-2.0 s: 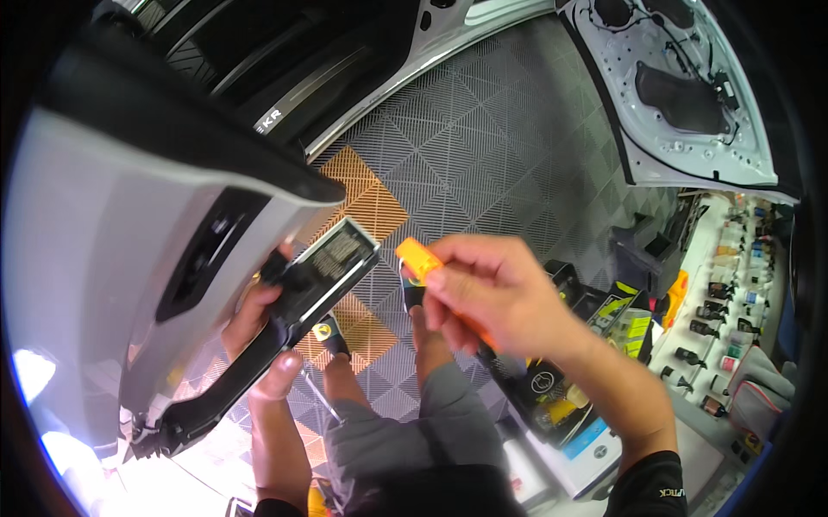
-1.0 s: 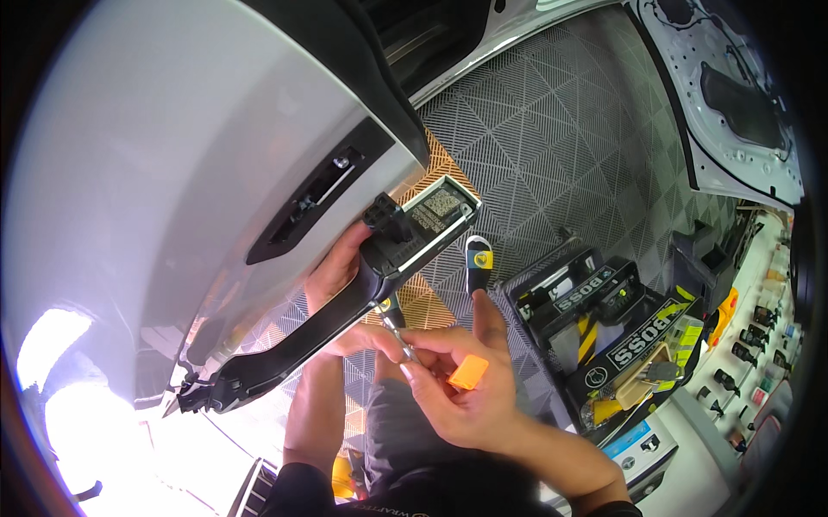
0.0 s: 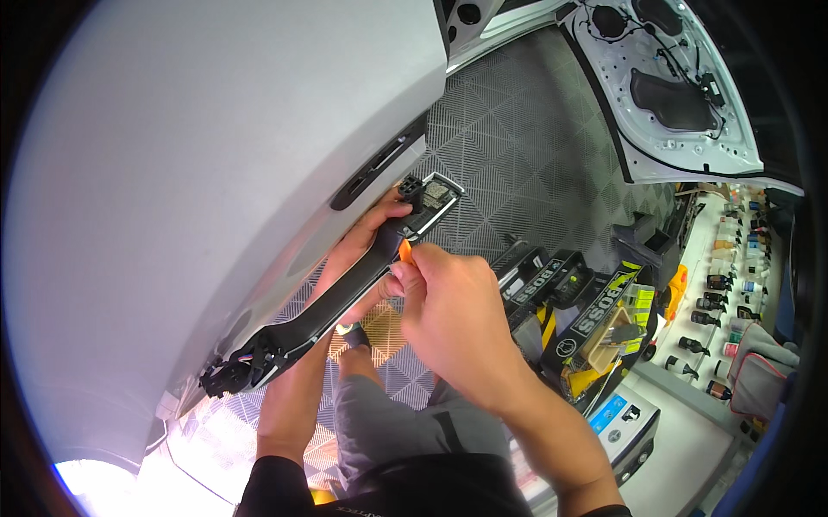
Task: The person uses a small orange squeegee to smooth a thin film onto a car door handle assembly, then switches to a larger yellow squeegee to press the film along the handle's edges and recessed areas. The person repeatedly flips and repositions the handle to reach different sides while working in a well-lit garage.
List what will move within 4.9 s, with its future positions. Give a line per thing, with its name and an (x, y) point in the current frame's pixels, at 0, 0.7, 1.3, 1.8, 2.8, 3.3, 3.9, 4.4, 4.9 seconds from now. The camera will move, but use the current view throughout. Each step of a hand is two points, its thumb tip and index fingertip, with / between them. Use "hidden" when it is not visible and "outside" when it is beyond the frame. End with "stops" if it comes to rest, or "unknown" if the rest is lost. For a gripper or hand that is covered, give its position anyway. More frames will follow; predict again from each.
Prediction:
car door handle assembly: (342, 292) (341, 297) (343, 301) (347, 293) (353, 290) (351, 289) (316, 319) (342, 286) (351, 282)
orange plastic pry tool: (408, 255) (404, 254) (403, 253) (421, 264) (457, 328) (383, 324) (336, 314) (381, 335) (389, 334)
thin metal hex key: (417, 312) (404, 319) (391, 331) (404, 318) (398, 303) (412, 313) (429, 325) hidden hidden
left hand: (422, 288)/(402, 212) (410, 277)/(387, 208) (404, 276)/(378, 211) (415, 282)/(380, 208) (434, 324)/(420, 194) (420, 247)/(419, 196) (434, 289)/(412, 203) (402, 229)/(396, 187) (383, 241)/(395, 202)
right hand: (406, 272)/(418, 284) (398, 262)/(414, 277) (392, 262)/(409, 274) (418, 274)/(423, 274) (414, 339)/(429, 324) (362, 352)/(361, 332) (313, 295)/(327, 297) (338, 313)/(364, 315) (345, 332)/(380, 321)

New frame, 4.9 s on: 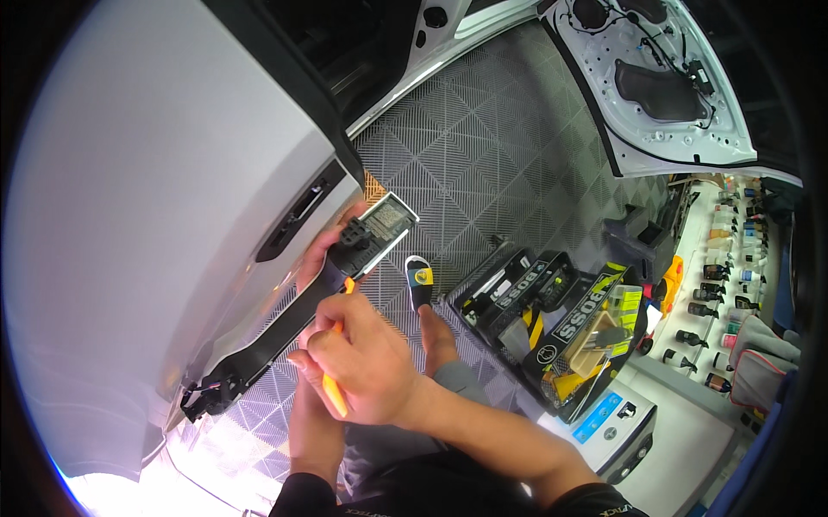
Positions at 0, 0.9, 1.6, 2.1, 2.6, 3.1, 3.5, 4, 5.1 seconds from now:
car door handle assembly: (300, 313) (291, 315) (272, 286) (275, 269) (275, 270) (292, 244) (274, 253) (285, 296) (303, 305)
orange plastic pry tool: (331, 362) (325, 351) (245, 320) (247, 296) (241, 300) (262, 266) (241, 279) (271, 331) (318, 363)
red plastic pick tool: hidden hidden hidden hidden hidden hidden (600, 373) (582, 314) (410, 254)
left hand: (328, 272)/(337, 234) (318, 285)/(309, 241) (272, 268)/(267, 223) (280, 258)/(271, 223) (271, 251)/(275, 218) (295, 241)/(302, 204) (271, 246)/(273, 207) (295, 284)/(289, 229) (323, 296)/(317, 257)
right hand: (293, 360)/(321, 352) (314, 358)/(307, 312) (616, 381)/(614, 374) (539, 382)/(542, 370) (564, 388)/(562, 390) (574, 366)/(572, 366) (622, 371)/(621, 370) (616, 301)/(619, 281) (412, 259)/(401, 265)

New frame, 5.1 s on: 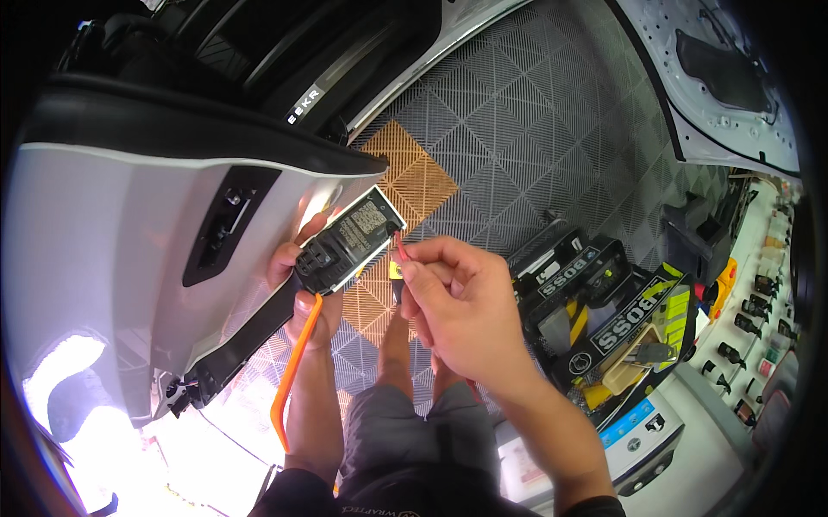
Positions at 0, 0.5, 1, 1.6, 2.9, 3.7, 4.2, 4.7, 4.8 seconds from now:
orange plastic pry tool: (291, 371) (278, 372) (264, 372) (271, 366) hidden (262, 366) (279, 369) (289, 366) (280, 366)
yellow flat pry tool: (366, 263) (366, 263) (366, 263) (366, 263) (390, 266) (421, 287) (419, 285) (419, 275) (421, 277)
left hand: (299, 299)/(301, 251) (284, 305)/(274, 240) (271, 307)/(270, 224) (280, 303)/(269, 231) (243, 310)/(233, 228) (275, 302)/(265, 233) (282, 303)/(275, 230) (284, 300)/(274, 244) (282, 299)/(272, 243)
right hand: (404, 261)/(392, 266) (405, 259)/(402, 237) (403, 279)/(399, 256) (666, 367)/(665, 368) (388, 267)/(388, 266) (425, 307)/(399, 284) (426, 305)/(399, 296) (421, 294)/(417, 266) (418, 301)/(414, 274)

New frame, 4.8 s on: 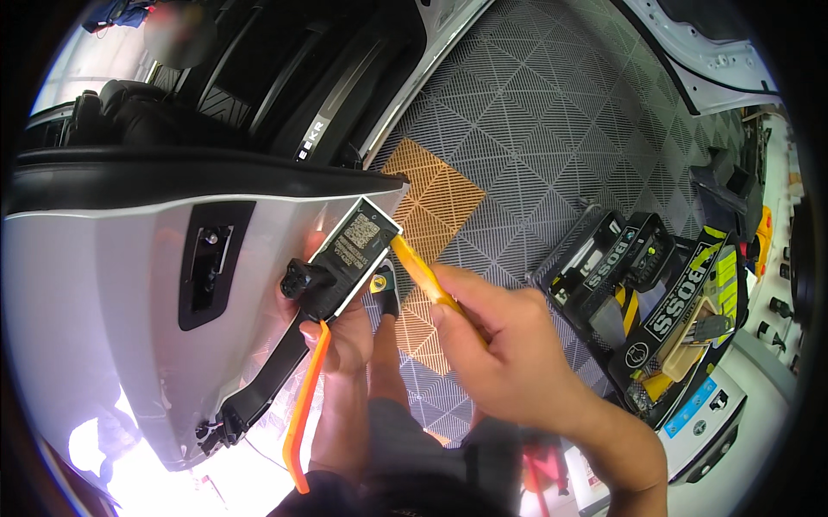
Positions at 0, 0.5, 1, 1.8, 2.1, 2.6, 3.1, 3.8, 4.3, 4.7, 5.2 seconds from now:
car door handle assembly: (300, 333) (302, 337) (302, 342) (301, 342) (293, 340) (290, 335) (271, 365) (298, 351) (302, 352) (293, 381) (302, 384)
orange plastic pry tool: (304, 403) (322, 405) (338, 403) (355, 385) (354, 380) (346, 375) (380, 376) (367, 373) (433, 347) (314, 331) (327, 340)
yellow flat pry tool: (440, 292) (449, 300) (416, 300) (385, 401) (387, 396) (387, 385) (407, 392) (385, 351) (427, 293) (340, 278) (354, 261)
left hand: (299, 334)/(280, 279) (320, 336)/(309, 277) (334, 339)/(326, 277) (318, 316)/(313, 252) (327, 346)/(349, 207) (332, 311)/(342, 183) (339, 371)/(331, 187) (390, 287)/(360, 187) (401, 309)/(362, 211) (398, 335)/(369, 261) (427, 343)/(387, 265)
right hand: (441, 319)/(432, 290) (453, 333)/(454, 305) (456, 321)/(440, 291) (333, 386)/(348, 353) (333, 392)/(344, 353) (329, 390)/(349, 366) (365, 386)/(375, 362) (353, 359)/(360, 343) (364, 339)/(368, 283) (312, 360)/(320, 325) (332, 363)/(324, 340)

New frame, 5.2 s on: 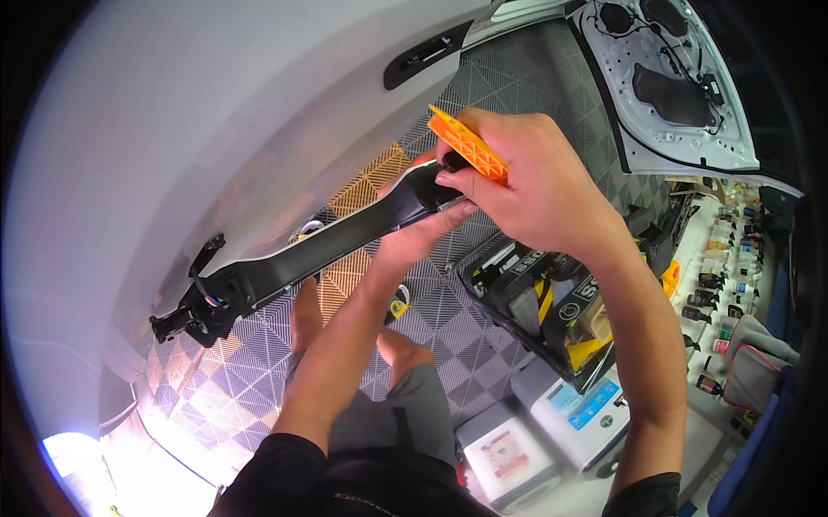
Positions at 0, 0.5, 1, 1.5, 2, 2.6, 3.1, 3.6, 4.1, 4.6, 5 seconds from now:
car door handle assembly: (339, 242) (341, 249) (344, 288) (344, 281) (342, 287) (339, 290) (392, 325) (419, 326) (432, 325) (405, 319) (399, 303)
orange plastic pry tool: (468, 150) (461, 161) (489, 235) (484, 234) (472, 254) (476, 270) (557, 291) (555, 295) (559, 297) (552, 298) (531, 318)
yellow flat pry tool: (459, 128) (456, 141) (481, 216) (480, 214) (463, 231) (471, 250) (566, 280) (564, 288) (569, 292) (561, 294) (545, 328)
left hand: (476, 212)/(452, 152) (469, 219)/(446, 171) (492, 265)/(464, 230) (487, 266)/(466, 232) (475, 280)/(454, 236) (474, 299)/(446, 244) (492, 368)/(466, 298) (485, 394)/(471, 296) (481, 394)/(481, 289) (472, 333)/(452, 261) (457, 295)/(454, 243)
right hand: (452, 177)/(463, 152) (446, 188)/(454, 166) (465, 263)/(478, 224) (475, 269)/(469, 228) (477, 277)/(485, 249) (476, 302)/(475, 268) (530, 312)/(528, 290) (529, 314)/(527, 298) (533, 312)/(526, 297) (542, 300)/(520, 292) (520, 333)/(512, 309)

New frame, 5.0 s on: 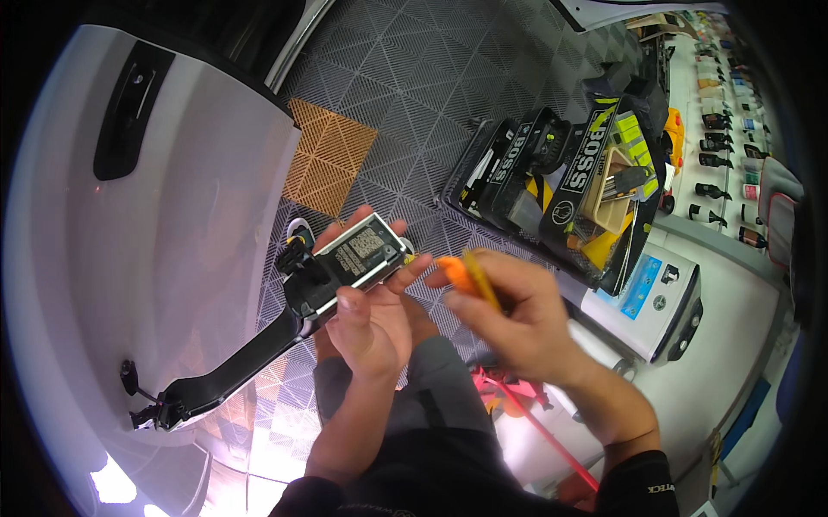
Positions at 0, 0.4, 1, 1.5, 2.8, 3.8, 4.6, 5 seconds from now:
car door handle assembly: (278, 333) (278, 324) (275, 320) (278, 317) (253, 315) (255, 310) (255, 312) (246, 309)
orange plastic pry tool: (459, 278) (411, 335) (470, 334) (484, 320) (395, 280) (441, 305) (426, 287) (380, 279)
yellow flat pry tool: (484, 284) (416, 318) (531, 309) (528, 273) (456, 290) (478, 269) (447, 266) (435, 258)
left hand: (332, 300)/(333, 223) (325, 275)/(335, 212) (367, 293)/(337, 207) (389, 299)/(353, 216) (351, 270)/(314, 201) (368, 295)/(327, 220) (367, 282)/(335, 229) (346, 268)/(309, 212)
right hand: (445, 307)/(429, 275) (385, 326)/(400, 313) (462, 341)/(456, 324) (458, 303)/(467, 304) (393, 292)/(391, 262) (419, 284)/(430, 302) (386, 262)/(400, 286) (377, 279)/(373, 266)

